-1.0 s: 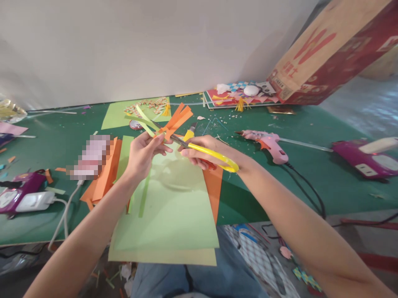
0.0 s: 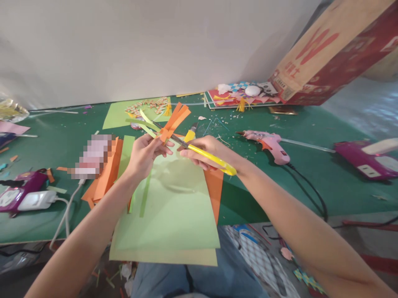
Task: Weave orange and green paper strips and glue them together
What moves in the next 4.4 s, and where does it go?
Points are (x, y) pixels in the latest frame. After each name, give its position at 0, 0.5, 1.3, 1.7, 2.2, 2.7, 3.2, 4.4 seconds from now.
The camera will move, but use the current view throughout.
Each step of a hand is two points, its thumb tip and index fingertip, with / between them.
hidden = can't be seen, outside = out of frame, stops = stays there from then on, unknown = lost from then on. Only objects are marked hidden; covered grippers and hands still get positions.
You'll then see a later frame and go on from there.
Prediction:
yellow and red handled scissors: (195, 149) (195, 148) (214, 122) (202, 134) (208, 126) (215, 117) (208, 139) (201, 149)
woven orange and green paper strips: (161, 137) (160, 135) (171, 145) (172, 144) (168, 144) (159, 138) (149, 134) (159, 133)
left hand: (166, 134)/(165, 140) (167, 134)/(164, 140) (172, 147)/(169, 155) (175, 147)/(169, 157) (173, 141)/(168, 154) (167, 138)/(161, 137) (156, 132)/(148, 132) (166, 139)/(157, 133)
right hand: (177, 155)/(189, 160) (178, 151)/(186, 156) (201, 117)/(197, 119) (186, 146)/(186, 133) (193, 139)/(194, 126) (194, 127)/(206, 116) (192, 146)/(194, 144) (191, 159)/(187, 153)

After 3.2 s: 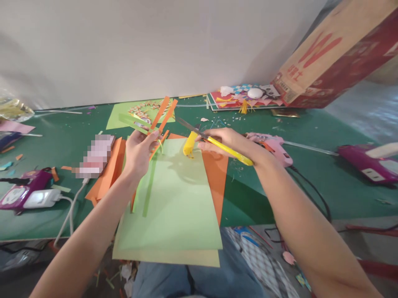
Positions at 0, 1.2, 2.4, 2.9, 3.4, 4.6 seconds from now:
yellow and red handled scissors: (211, 140) (204, 150) (203, 149) (204, 148) (205, 148) (208, 141)
woven orange and green paper strips: (153, 134) (163, 134) (163, 135) (159, 132) (157, 131) (160, 131)
left hand: (160, 132)/(152, 132) (170, 139)/(161, 133) (170, 139)/(161, 134) (165, 135)/(155, 135) (163, 134)/(155, 133) (161, 135)/(157, 136)
right hand: (196, 147)/(197, 145) (194, 160)/(190, 153) (193, 159)/(193, 155) (195, 158)/(196, 156) (194, 159)/(195, 157) (196, 152)/(200, 143)

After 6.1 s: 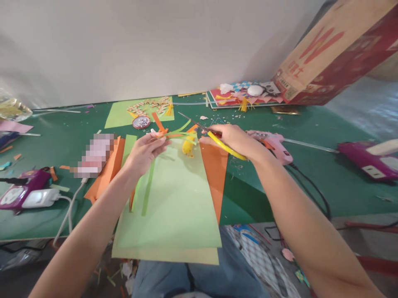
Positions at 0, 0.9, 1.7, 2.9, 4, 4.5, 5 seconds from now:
yellow and red handled scissors: (213, 137) (204, 146) stops
woven orange and green paper strips: (165, 135) (161, 131) (161, 130) (162, 131) (157, 130) (162, 132) (163, 132)
left hand: (167, 138)/(160, 138) (165, 129)/(155, 138) (167, 132)/(156, 141) (167, 132)/(156, 140) (168, 134)/(156, 133) (168, 139)/(159, 132) (169, 141)/(160, 132)
right hand: (197, 140)/(202, 139) (196, 156)/(192, 152) (194, 157)/(191, 153) (192, 157)/(193, 155) (195, 155)/(194, 152) (198, 159)/(197, 157) (198, 158)/(198, 156)

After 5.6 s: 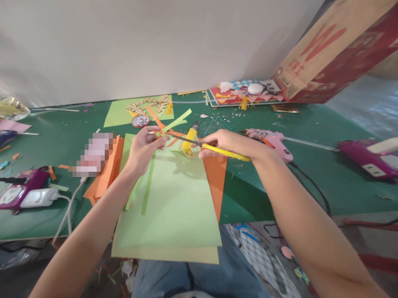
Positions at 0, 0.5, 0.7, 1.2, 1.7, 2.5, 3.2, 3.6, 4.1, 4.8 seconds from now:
yellow and red handled scissors: (205, 146) (204, 146) (204, 146) (207, 142) (208, 127) (198, 134) (214, 117) (199, 128) (207, 127) (212, 120)
woven orange and green paper strips: (163, 131) (162, 131) (163, 131) (160, 129) (170, 135) (183, 145) (181, 142) (184, 144) (177, 139) (178, 136)
left hand: (168, 138)/(159, 131) (168, 139)/(159, 130) (168, 138)/(159, 131) (166, 136)/(157, 130) (176, 142)/(166, 137) (187, 149)/(174, 145) (183, 146)/(175, 153) (184, 147)/(178, 158) (176, 139)/(172, 142) (172, 134)/(175, 137)
right hand: (198, 157)/(197, 155) (198, 158)/(197, 156) (197, 157)/(197, 156) (198, 153)/(200, 152) (197, 139)/(194, 132) (186, 150)/(185, 136) (196, 125)/(202, 118) (185, 144)/(190, 131) (192, 133)/(196, 130) (195, 121)/(202, 123)

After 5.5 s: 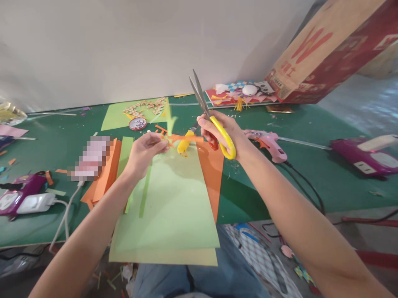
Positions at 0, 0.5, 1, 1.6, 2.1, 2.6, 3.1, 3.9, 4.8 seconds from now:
yellow and red handled scissors: (211, 119) (203, 145) (202, 147) (202, 148) (201, 147) (200, 146) (200, 145) (197, 146) (195, 147)
woven orange and green paper strips: (169, 138) (145, 126) (158, 132) (160, 133) (159, 133) (159, 132) (154, 127) (153, 131) (151, 131)
left hand: (170, 142)/(162, 141) (153, 129)/(142, 136) (164, 138)/(152, 135) (165, 139)/(154, 136) (164, 139)/(153, 135) (163, 138)/(152, 134) (158, 133)/(148, 132) (162, 134)/(152, 136) (163, 132)/(154, 137)
right hand: (195, 120)/(200, 124) (196, 157)/(192, 150) (195, 158)/(191, 154) (196, 160)/(190, 154) (194, 158)/(188, 152) (194, 158)/(188, 152) (194, 157)/(186, 150) (189, 158)/(183, 153) (185, 160)/(182, 153)

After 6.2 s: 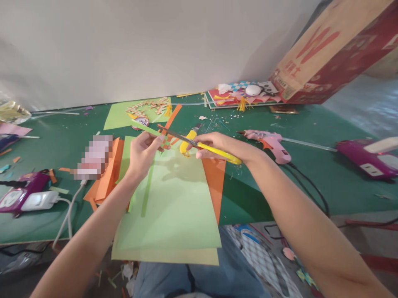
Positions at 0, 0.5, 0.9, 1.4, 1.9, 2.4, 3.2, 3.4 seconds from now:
yellow and red handled scissors: (200, 146) (201, 146) (201, 145) (201, 145) (201, 145) (201, 144) (202, 144) (206, 140)
right hand: (191, 158)/(187, 151) (193, 157)/(187, 151) (194, 158)/(187, 150) (193, 157)/(187, 151) (193, 157)/(187, 151) (193, 156)/(187, 151) (193, 156)/(189, 150) (196, 152)/(191, 143)

